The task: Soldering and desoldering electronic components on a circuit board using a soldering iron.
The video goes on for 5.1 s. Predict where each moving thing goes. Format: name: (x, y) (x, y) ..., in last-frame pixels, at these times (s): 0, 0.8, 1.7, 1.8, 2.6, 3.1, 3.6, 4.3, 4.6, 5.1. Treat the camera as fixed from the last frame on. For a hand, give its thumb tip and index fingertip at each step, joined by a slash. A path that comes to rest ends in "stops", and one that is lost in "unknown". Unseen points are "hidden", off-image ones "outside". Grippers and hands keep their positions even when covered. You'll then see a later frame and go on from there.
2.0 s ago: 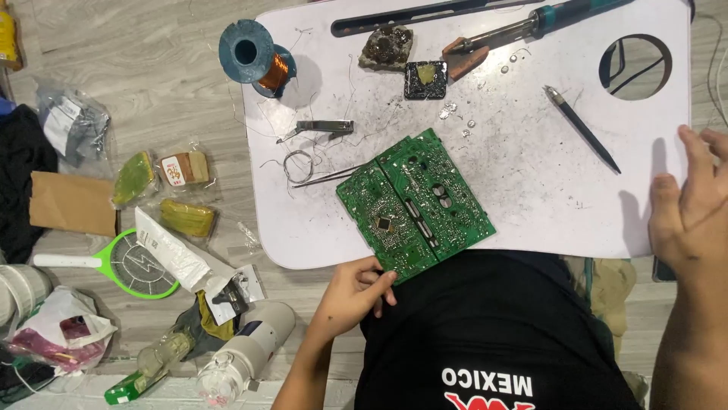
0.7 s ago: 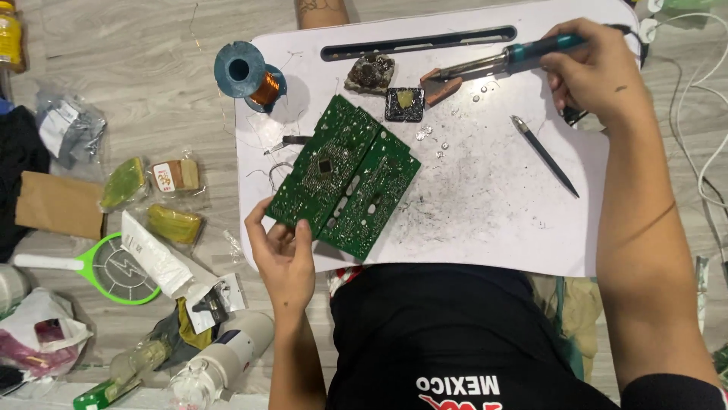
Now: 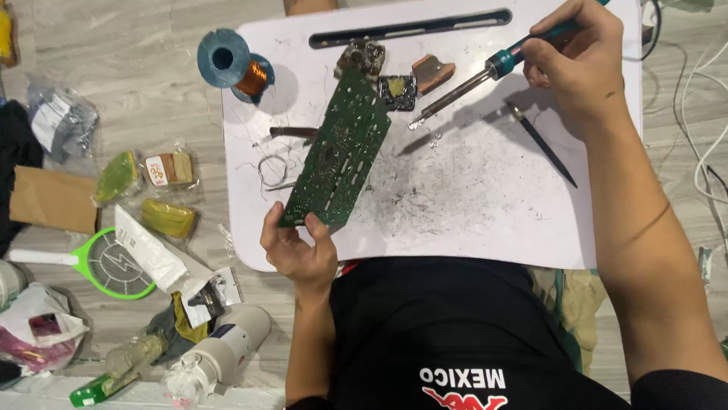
green circuit board: (339, 150) (379, 80) (377, 75) (379, 77) (380, 76) (373, 75) (371, 73) (368, 74) (366, 82) (372, 81)
teal-handled soldering iron: (504, 61) (525, 56) (537, 37) (538, 36) (537, 36) (531, 35) (524, 36) (525, 36) (529, 38) (513, 55)
left hand: (308, 217)/(276, 205) (312, 149)/(270, 120) (316, 151)/(279, 141) (315, 151)/(280, 141) (315, 149)/(277, 141) (310, 147)/(271, 138) (310, 149)/(271, 134) (307, 148)/(271, 140) (311, 154)/(273, 148) (316, 156)/(278, 144)
right hand: (525, 48)/(541, 28) (542, 52)/(570, 22) (554, 25)/(585, 6) (553, 22)/(585, 7) (551, 34)/(597, 2) (548, 38)/(579, 8) (540, 40)/(570, 11) (539, 37)/(572, 10) (547, 38)/(577, 9) (523, 46)/(545, 21)

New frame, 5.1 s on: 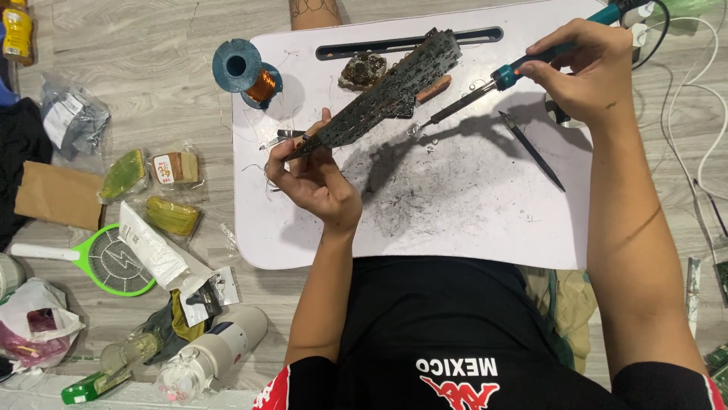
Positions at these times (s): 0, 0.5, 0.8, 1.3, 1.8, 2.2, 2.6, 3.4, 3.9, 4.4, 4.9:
teal-handled soldering iron: (506, 77) (514, 64) (514, 61) (513, 61) (512, 62) (507, 64) (512, 61) (511, 62) (510, 63) (506, 66) (502, 82)
right hand: (515, 70)/(533, 50) (529, 60)/(550, 40) (528, 59)/(553, 39) (529, 60)/(550, 41) (529, 61)/(550, 42) (521, 63)/(544, 44) (526, 59)/(550, 43) (522, 63)/(550, 41) (523, 64)/(548, 45) (518, 69)/(543, 46) (517, 73)/(524, 58)

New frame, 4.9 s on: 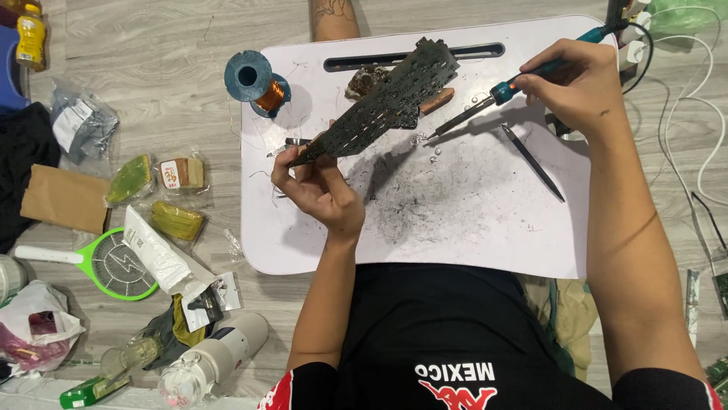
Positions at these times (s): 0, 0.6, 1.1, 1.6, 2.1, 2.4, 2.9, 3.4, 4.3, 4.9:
green circuit board: (381, 104) (382, 106) (378, 113) (376, 114) (375, 114) (374, 115) (366, 113) (365, 113) (376, 153) (363, 128)
teal-handled soldering iron: (503, 92) (513, 89) (540, 80) (542, 73) (542, 71) (539, 74) (539, 74) (537, 77) (539, 82) (513, 89)
left hand: (325, 162)/(293, 150) (324, 156)/(295, 150) (320, 155)/(292, 143) (318, 163)/(290, 139) (317, 165)/(288, 141) (315, 164)/(287, 139) (309, 161)/(280, 130) (306, 158)/(279, 130) (311, 191)/(282, 187) (310, 174)/(283, 145)
right hand: (517, 84)/(524, 70) (525, 80)/(535, 66) (556, 72)/(577, 56) (555, 69)/(582, 50) (555, 69)/(582, 50) (553, 73)/(580, 51) (547, 74)/(590, 32) (548, 85)/(579, 60) (557, 85)/(583, 63) (521, 90)/(542, 70)

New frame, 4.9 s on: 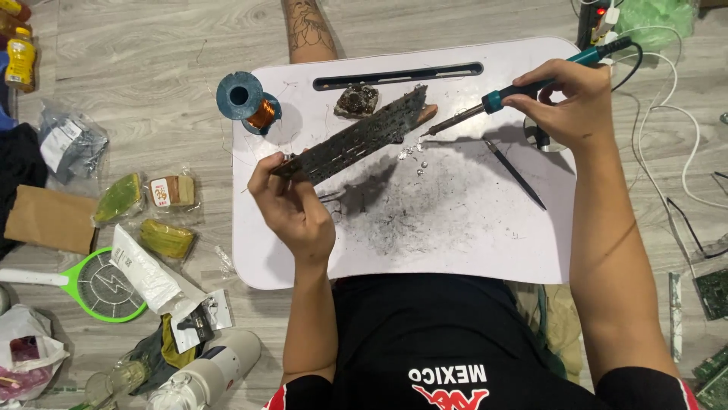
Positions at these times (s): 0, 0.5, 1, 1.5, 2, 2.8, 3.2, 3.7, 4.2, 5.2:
green circuit board: (355, 139) (342, 140) (337, 139) (340, 128) (371, 148) (421, 99) (432, 72) (434, 78) (441, 82) (449, 62)
teal-handled soldering iron: (494, 101) (478, 103) (481, 101) (527, 86) (556, 91) (528, 117) (517, 111) (504, 106) (502, 105) (505, 93)
left hand: (304, 183)/(279, 155) (292, 180)/(273, 154) (287, 178)/(266, 150) (287, 171)/(258, 146) (309, 171)/(296, 135) (378, 85)/(407, 28) (402, 86)/(414, 12) (397, 85)/(404, 51) (401, 88)/(408, 60) (408, 89)/(430, 31)
right hand: (501, 102)/(520, 83) (482, 106)/(500, 93) (486, 102)/(505, 89) (544, 87)/(568, 65) (580, 97)/(599, 72) (543, 115)/(564, 90) (532, 111)/(556, 90) (516, 108)/(536, 88) (513, 108)/(537, 88) (514, 101)/(543, 91)

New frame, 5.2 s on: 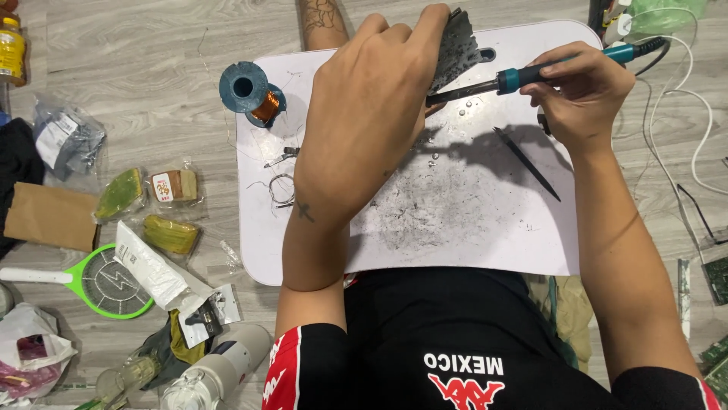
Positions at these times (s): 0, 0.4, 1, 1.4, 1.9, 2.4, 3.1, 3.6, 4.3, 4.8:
green circuit board: (454, 50) (462, 51) (469, 53) (471, 55) (474, 54) (473, 57) (463, 60) (373, 60) (421, 240) (449, 241)
teal-handled soldering iron: (508, 81) (513, 79) (519, 79) (523, 78) (523, 77) (523, 78) (521, 80) (516, 90) (520, 82) (522, 80)
left hand: (410, 80)/(434, 17) (405, 76)/(442, 10) (411, 78)/(450, 20) (412, 83)/(451, 22) (417, 83)/(454, 20) (415, 89)/(451, 21) (409, 83)/(443, 18) (325, 68)/(337, 8) (370, 236)/(360, 207) (383, 149)/(383, 90)
right hand: (518, 89)/(548, 79) (524, 88)/(554, 74) (529, 89)/(563, 73) (533, 88)/(567, 71) (532, 87)/(569, 70) (532, 87)/(567, 71) (532, 90)/(564, 73) (529, 95)/(555, 73) (531, 83)/(554, 65) (532, 81)/(556, 62)

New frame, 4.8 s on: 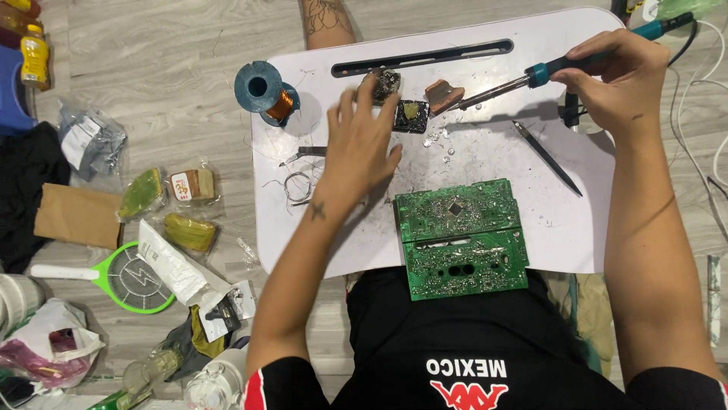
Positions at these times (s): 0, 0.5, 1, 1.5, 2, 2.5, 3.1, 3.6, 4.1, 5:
green circuit board: (461, 239) (461, 239) (461, 239) (461, 239) (463, 235) (468, 223) (406, 188) (373, 85) (397, 58) (427, 71)
teal-handled soldering iron: (538, 75) (544, 76) (541, 79) (545, 71) (546, 65) (550, 63) (593, 58) (535, 93) (532, 87) (539, 83)
small black square flux tin: (411, 116) (409, 123) (377, 131) (375, 123) (375, 123) (375, 123) (375, 123) (375, 123) (375, 123) hidden
left hand: (394, 148)/(394, 89) (393, 144)/(387, 112) (360, 147)/(353, 125) (403, 254)/(394, 254) (418, 264)/(412, 237) (425, 256)/(420, 211) (347, 218)/(348, 178) (334, 105)/(340, 63) (373, 32)/(374, 8) (373, 47)/(387, 28)
right hand: (549, 76)/(574, 56) (553, 78)/(581, 55) (552, 81)/(576, 60) (554, 71)/(580, 52) (556, 64)/(582, 47) (562, 60)/(591, 46) (622, 55)/(642, 40) (548, 95)/(575, 68) (537, 97)/(567, 53) (550, 92)/(587, 63)

